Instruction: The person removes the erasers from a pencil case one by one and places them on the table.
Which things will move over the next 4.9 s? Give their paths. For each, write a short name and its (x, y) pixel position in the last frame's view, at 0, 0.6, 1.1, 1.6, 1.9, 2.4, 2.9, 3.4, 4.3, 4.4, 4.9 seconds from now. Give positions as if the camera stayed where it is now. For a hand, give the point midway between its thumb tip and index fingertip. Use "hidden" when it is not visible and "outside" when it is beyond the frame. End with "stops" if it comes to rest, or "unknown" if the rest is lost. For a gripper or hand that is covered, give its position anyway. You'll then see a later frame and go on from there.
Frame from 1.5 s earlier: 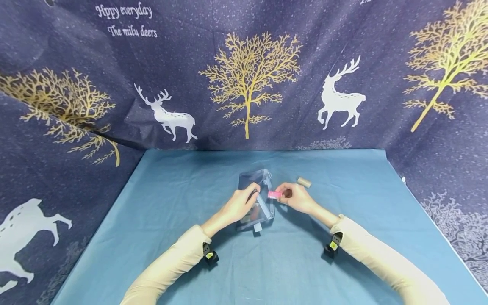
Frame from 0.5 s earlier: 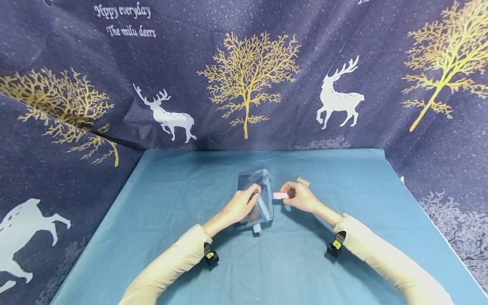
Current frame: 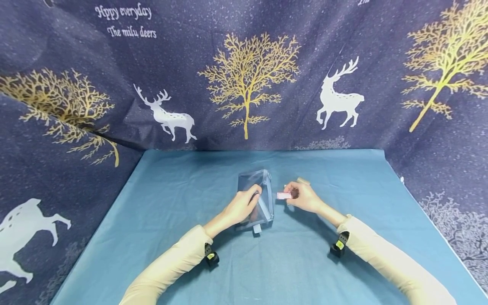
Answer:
pink eraser: (284, 196) (287, 197) (291, 197) (293, 201) (295, 206) (296, 211) stops
right hand: (286, 198) (290, 199) (294, 199) (296, 203) (299, 209) (300, 213) (294, 209) (281, 203) (275, 203) (275, 203) (266, 205)

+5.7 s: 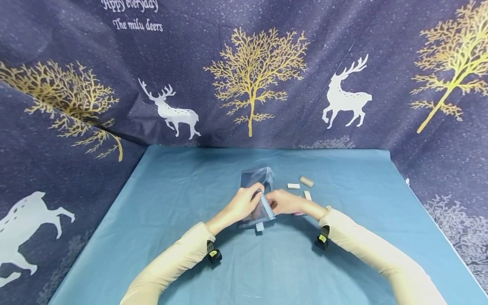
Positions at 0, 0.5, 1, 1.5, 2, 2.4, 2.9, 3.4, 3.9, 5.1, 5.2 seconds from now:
right hand: (264, 212) (262, 212) (264, 212) (262, 210) (267, 212) (268, 212) (271, 211) (271, 209) (270, 210) (277, 208) (277, 208)

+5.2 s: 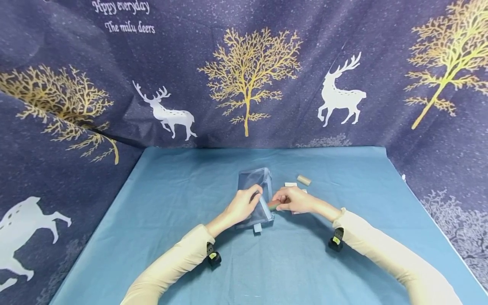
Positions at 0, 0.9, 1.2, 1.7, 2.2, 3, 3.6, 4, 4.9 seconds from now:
brown and green eraser: (273, 205) (276, 202) (279, 201) (283, 200) (288, 200) (292, 202) (295, 203) (299, 205) (305, 217)
right hand: (274, 207) (278, 204) (281, 203) (285, 201) (289, 203) (292, 204) (296, 204) (300, 205) (308, 218)

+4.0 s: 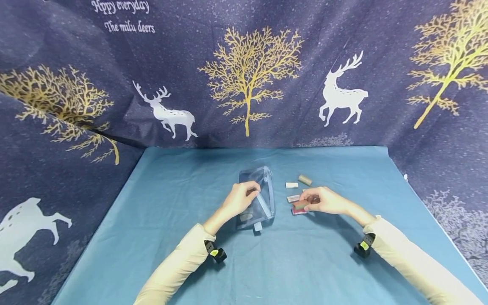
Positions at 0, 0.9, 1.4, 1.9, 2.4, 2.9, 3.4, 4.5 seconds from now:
brown and green eraser: (300, 205) (306, 218) (309, 221) stops
right hand: (302, 206) (309, 219) (312, 221) (308, 214) (294, 203) (284, 203) (280, 204) (270, 205)

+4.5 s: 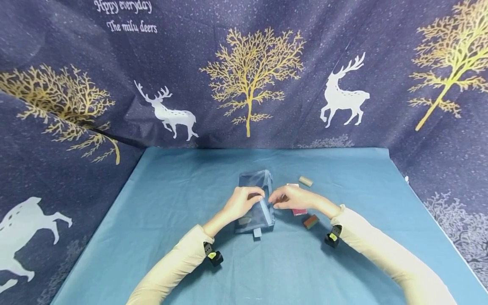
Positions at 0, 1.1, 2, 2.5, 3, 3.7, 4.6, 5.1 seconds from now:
right hand: (271, 206) (257, 204) (249, 206) (253, 209) (257, 206) (263, 211) (268, 210) (273, 208)

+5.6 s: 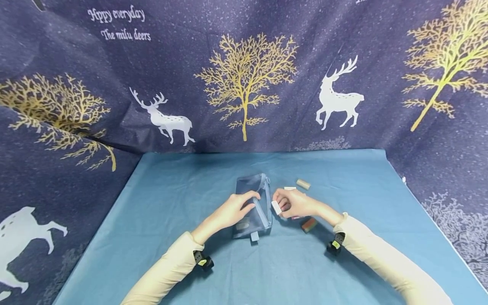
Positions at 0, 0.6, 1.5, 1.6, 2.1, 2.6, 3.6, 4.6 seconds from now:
white eraser: (276, 207) (282, 205) (288, 204) (289, 203) (291, 200) (297, 201) (308, 205) (319, 212)
right hand: (276, 210) (283, 207) (289, 206) (289, 205) (291, 202) (298, 203) (310, 207) (319, 214)

